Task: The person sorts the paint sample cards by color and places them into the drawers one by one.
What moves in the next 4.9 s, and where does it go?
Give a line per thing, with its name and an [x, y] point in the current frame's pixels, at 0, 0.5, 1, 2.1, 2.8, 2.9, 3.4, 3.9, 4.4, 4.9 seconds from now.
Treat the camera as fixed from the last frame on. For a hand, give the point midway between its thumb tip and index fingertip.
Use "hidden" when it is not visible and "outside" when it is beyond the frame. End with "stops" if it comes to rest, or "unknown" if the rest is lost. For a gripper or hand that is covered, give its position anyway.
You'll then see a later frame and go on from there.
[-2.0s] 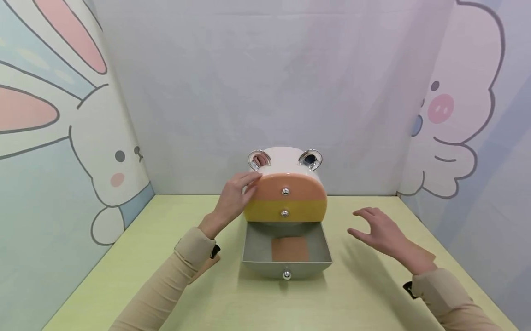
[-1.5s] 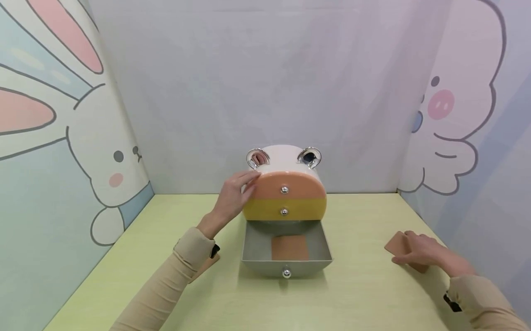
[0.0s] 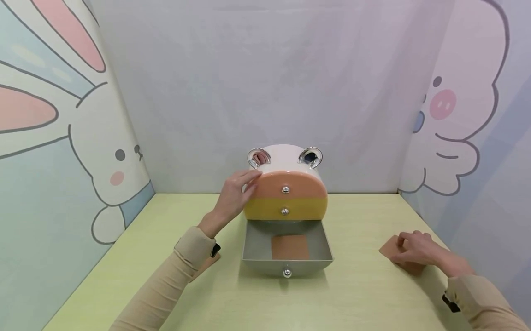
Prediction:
brown square card: [403, 254] [401, 256] [400, 256] [402, 253] [401, 252] [400, 252] [385, 241] [363, 233] [338, 233] [315, 234]
right hand: [401, 255] [400, 256] [399, 255] [405, 255] [404, 256] [404, 256] [390, 248] [368, 241] [343, 242] [318, 243]

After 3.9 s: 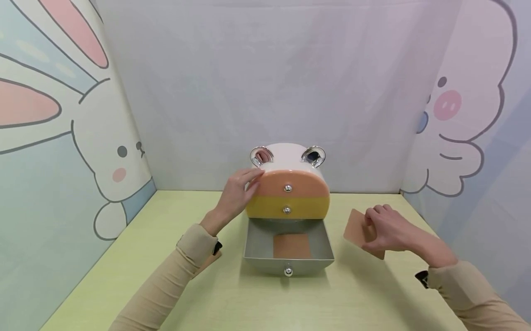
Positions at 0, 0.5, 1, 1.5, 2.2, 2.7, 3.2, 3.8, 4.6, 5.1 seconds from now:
brown square card: [365, 234] [341, 233] [317, 233] [310, 235] [288, 246] stops
brown square card: [207, 263] [207, 263] [207, 263] [207, 263] [207, 263] [207, 263] [207, 263] [203, 256] [211, 240] [223, 232]
left hand: [262, 178] [262, 178] [262, 178] [262, 178] [256, 176] [217, 204] [204, 250] [205, 248] [213, 233] [227, 224]
right hand: [370, 241] [345, 242] [320, 243] [311, 244] [316, 186] stops

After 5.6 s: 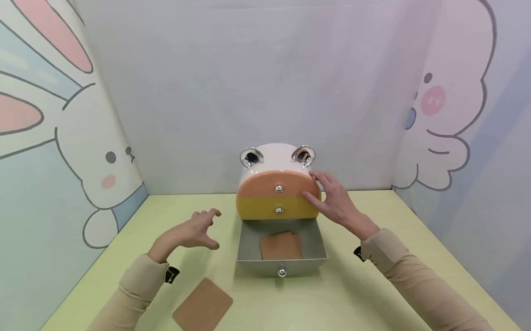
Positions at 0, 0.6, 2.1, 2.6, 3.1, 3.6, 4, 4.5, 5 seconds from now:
brown square card: [202, 308] [202, 308] [205, 276] [238, 240] [262, 234] [279, 243] stops
left hand: [221, 234] [201, 310] [211, 276] [242, 244] [266, 239] [270, 248] [291, 289] [289, 273] [288, 260]

